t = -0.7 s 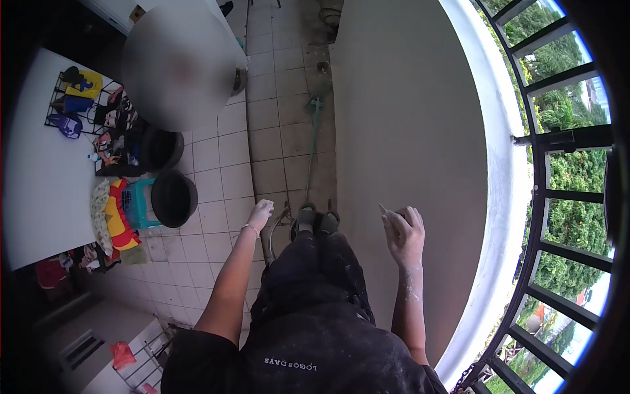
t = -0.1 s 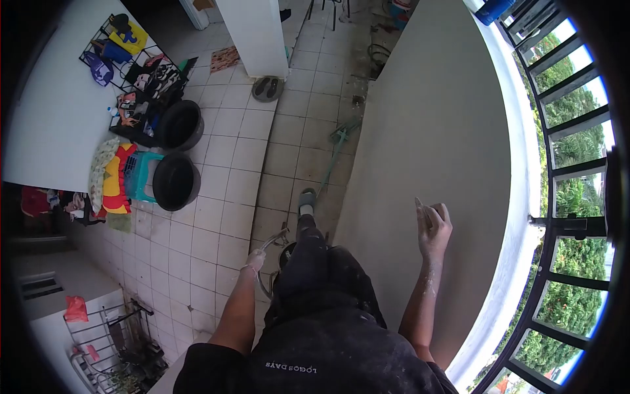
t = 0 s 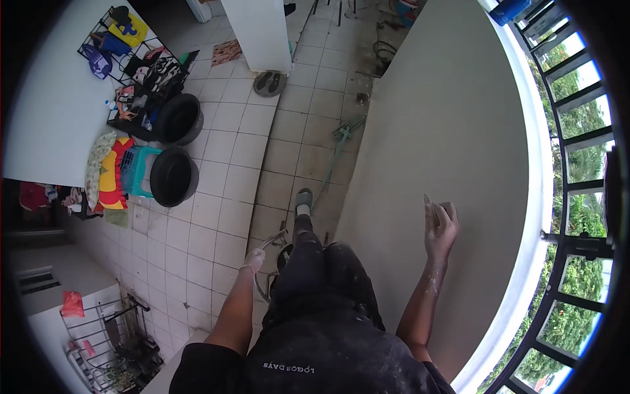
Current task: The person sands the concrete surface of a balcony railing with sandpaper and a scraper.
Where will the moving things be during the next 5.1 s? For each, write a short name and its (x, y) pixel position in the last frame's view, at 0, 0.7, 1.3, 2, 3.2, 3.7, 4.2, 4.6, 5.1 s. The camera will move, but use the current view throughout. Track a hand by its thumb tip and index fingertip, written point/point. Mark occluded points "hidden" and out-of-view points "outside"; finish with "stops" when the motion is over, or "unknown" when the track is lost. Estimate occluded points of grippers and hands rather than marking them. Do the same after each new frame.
metal stool with round black seat and curved backrest: (286, 258) (286, 258) (277, 249) (294, 265) (272, 315) (263, 337) (265, 346) (267, 366) hidden
gray sandpaper sheet: (429, 204) hidden hidden (200, 178) (237, 320) (229, 343) (224, 346) (219, 345) outside
left hand: (263, 251)/(263, 253) (269, 243)/(265, 247) (258, 237)/(264, 240) (283, 228)/(301, 225) (258, 279)/(260, 274) (243, 298)/(246, 293) (242, 319)/(242, 316) (287, 371)/(291, 369) outside
right hand: (428, 208)/(431, 208) (436, 174)/(443, 171) (315, 121)/(319, 122) (204, 182)/(199, 183) (243, 321)/(241, 320) (235, 343)/(235, 346) (228, 345)/(229, 352) (221, 346)/(222, 349) outside

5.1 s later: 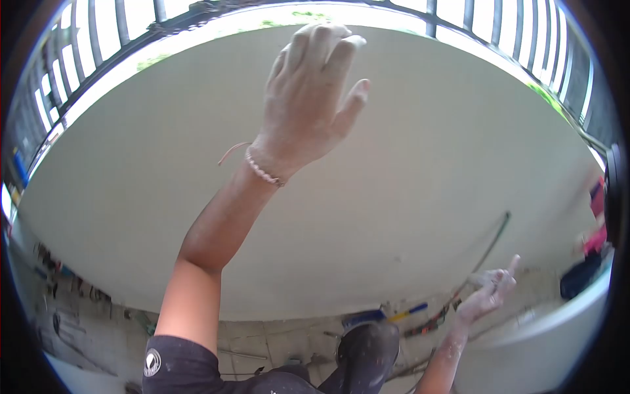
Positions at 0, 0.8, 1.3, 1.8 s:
gray sandpaper sheet: (484, 279) outside (436, 29) (359, 10)
left hand: (363, 79)/(362, 45) (339, 55)/(317, 49) (341, 61)/(320, 52) (350, 33)/(325, 36)
right hand: (501, 272)/(514, 258) outside (454, 43)/(436, 27) (358, 13)/(344, 11)

